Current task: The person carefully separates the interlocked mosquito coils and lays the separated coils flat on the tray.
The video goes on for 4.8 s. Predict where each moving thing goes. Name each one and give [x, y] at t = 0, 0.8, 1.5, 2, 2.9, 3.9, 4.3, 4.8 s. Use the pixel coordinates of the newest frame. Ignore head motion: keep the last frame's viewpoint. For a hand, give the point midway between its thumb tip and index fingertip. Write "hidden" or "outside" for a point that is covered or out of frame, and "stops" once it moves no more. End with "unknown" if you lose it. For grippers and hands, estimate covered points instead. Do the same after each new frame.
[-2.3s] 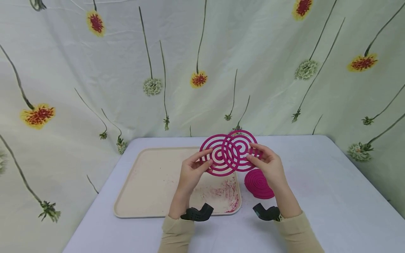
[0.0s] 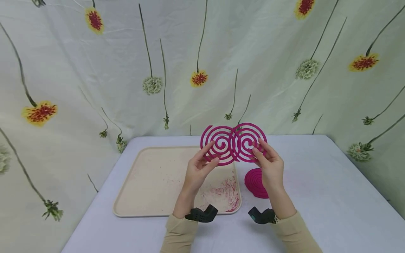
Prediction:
magenta spiral mosquito coil: [220, 145] [216, 160] [220, 154] [218, 167] [213, 158] [196, 156] [192, 158] [188, 158]
magenta spiral mosquito coil: [248, 143] [246, 154] [252, 147] [245, 155] [245, 145] [235, 157] [230, 161] [223, 157]
left hand: [207, 151] [203, 154] [201, 150] [203, 154] [193, 150] [174, 148] [170, 150] [168, 152]
right hand: [249, 144] [246, 151] [250, 150] [247, 153] [247, 148] [240, 155] [235, 156] [229, 156]

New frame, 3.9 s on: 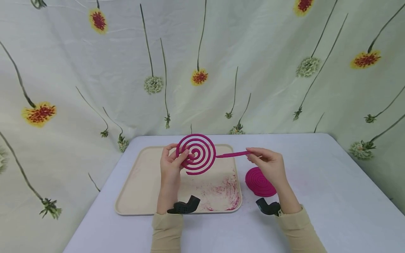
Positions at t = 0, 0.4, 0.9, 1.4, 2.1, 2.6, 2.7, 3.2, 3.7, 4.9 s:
magenta spiral mosquito coil: [196, 153] [192, 156] [188, 156] [189, 158] [186, 159] stops
magenta spiral mosquito coil: [234, 155] [230, 158] [223, 154] [220, 152] [219, 156] [217, 158] stops
left hand: [174, 146] [170, 148] [168, 150] [173, 152] [171, 156] [169, 153] [169, 153] [173, 144] [202, 154] [246, 176]
right hand: [240, 152] [235, 154] [230, 154] [226, 151] [222, 153] [222, 153] [223, 152] [236, 146] [261, 154] [270, 166]

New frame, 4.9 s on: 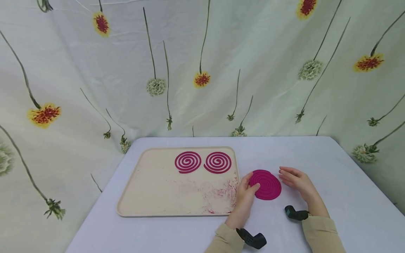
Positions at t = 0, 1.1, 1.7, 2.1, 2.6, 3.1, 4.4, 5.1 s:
magenta spiral mosquito coil: [265, 185] [265, 185] [267, 185] [268, 181] [263, 174] [239, 169] [231, 165] [232, 160]
magenta spiral mosquito coil: [265, 185] [265, 185] [267, 185] [268, 181] [263, 174] [239, 169] [231, 165] [232, 160]
left hand: [248, 178] [246, 180] [246, 179] [245, 177] [236, 169] [213, 161] [220, 162] [222, 161]
right hand: [272, 169] [269, 176] [270, 175] [272, 170] [265, 162] [243, 162] [228, 160] [228, 161]

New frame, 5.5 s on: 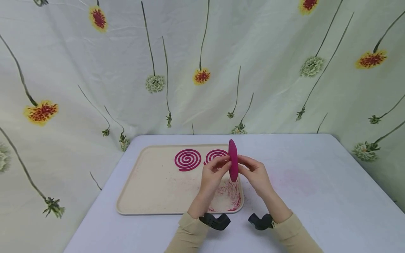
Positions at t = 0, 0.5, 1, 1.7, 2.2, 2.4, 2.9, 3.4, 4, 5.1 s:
magenta spiral mosquito coil: [233, 160] [234, 163] [235, 162] [235, 164] [236, 166] stops
magenta spiral mosquito coil: [234, 160] [235, 163] [236, 162] [238, 164] [238, 166] [238, 166] stops

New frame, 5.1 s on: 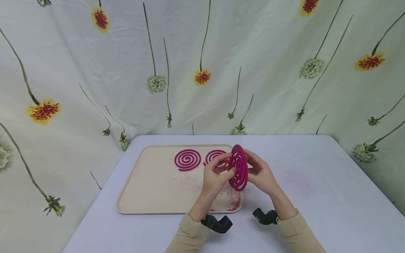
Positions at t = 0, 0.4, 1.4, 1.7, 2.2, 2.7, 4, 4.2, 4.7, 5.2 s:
magenta spiral mosquito coil: [237, 168] [236, 167] [235, 167] [236, 167] [233, 167] [234, 167] [224, 164] [224, 166] [219, 173] [218, 170]
magenta spiral mosquito coil: [240, 168] [241, 168] [242, 167] [242, 167] [243, 169] [243, 169] [248, 167] [248, 167] [243, 178] [244, 175]
left hand: [225, 160] [225, 161] [224, 160] [225, 162] [224, 164] [225, 164] [205, 159] [207, 165] [204, 167] [204, 167]
right hand: [231, 161] [232, 160] [233, 160] [233, 161] [233, 162] [233, 164] [241, 157] [241, 157] [243, 170] [239, 167]

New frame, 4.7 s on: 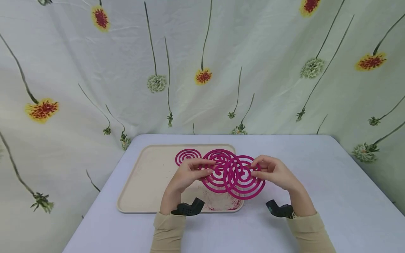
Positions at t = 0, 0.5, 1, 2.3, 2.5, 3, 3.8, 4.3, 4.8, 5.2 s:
magenta spiral mosquito coil: [220, 172] [219, 170] [220, 170] [220, 150] [221, 146] [219, 150] [222, 158] [221, 160] [219, 155] [220, 146]
magenta spiral mosquito coil: [244, 177] [245, 174] [247, 173] [246, 154] [247, 148] [247, 150] [245, 160] [247, 162] [247, 155] [245, 145]
left hand: [205, 166] [205, 166] [206, 164] [205, 150] [206, 149] [207, 152] [208, 156] [206, 157] [205, 152] [207, 148]
right hand: [244, 169] [240, 166] [242, 163] [244, 150] [245, 148] [246, 151] [244, 157] [246, 159] [247, 153] [242, 152]

